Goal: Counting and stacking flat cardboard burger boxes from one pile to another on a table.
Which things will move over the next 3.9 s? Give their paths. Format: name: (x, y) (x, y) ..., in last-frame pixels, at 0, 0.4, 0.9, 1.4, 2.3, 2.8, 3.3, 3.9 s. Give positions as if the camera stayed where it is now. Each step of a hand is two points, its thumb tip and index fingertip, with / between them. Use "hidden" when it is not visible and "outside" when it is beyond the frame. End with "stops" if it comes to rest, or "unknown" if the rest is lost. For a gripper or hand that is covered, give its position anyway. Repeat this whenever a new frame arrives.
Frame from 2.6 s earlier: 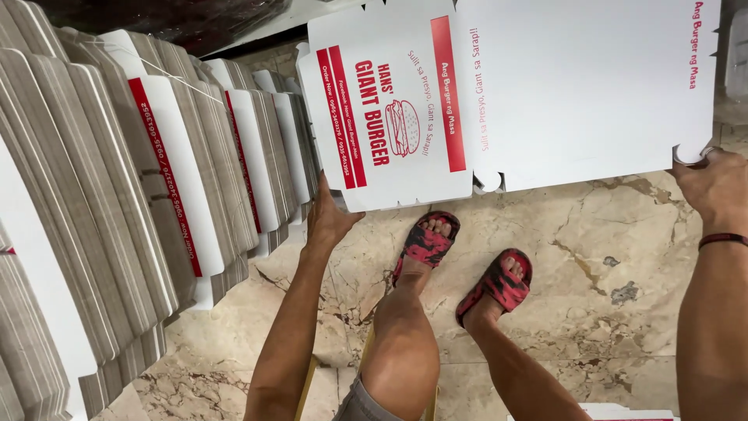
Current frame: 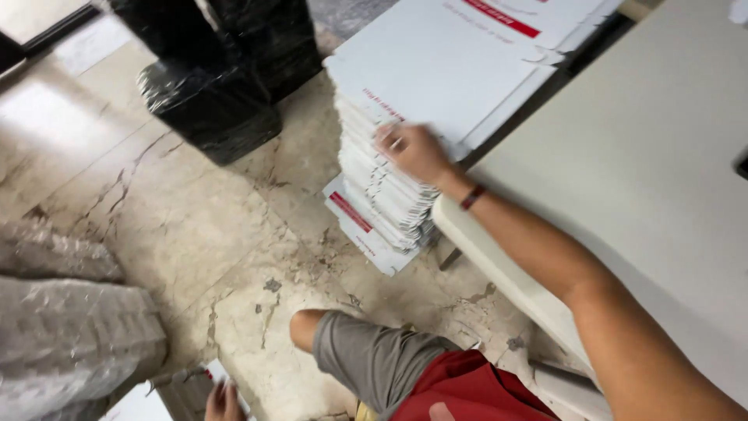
bunch of flat white burger boxes: (473, 41) (486, 37) (498, 26) (509, 28) (498, 28) (519, 17) outside (449, 122)
left hand: (231, 384)/(224, 380) (410, 138)/(379, 137) (405, 123)/(406, 129) (425, 108)/(408, 117) (405, 97)/(377, 123) (419, 79)/(398, 102) (440, 16)/(412, 30) (365, 243)/(360, 239)
right hand: (379, 141)/(377, 139) (524, 62)/(559, 54) outside outside (552, 166)/(555, 141) (556, 163)/(560, 138) (562, 157)/(569, 127) (574, 24)/(589, 13)

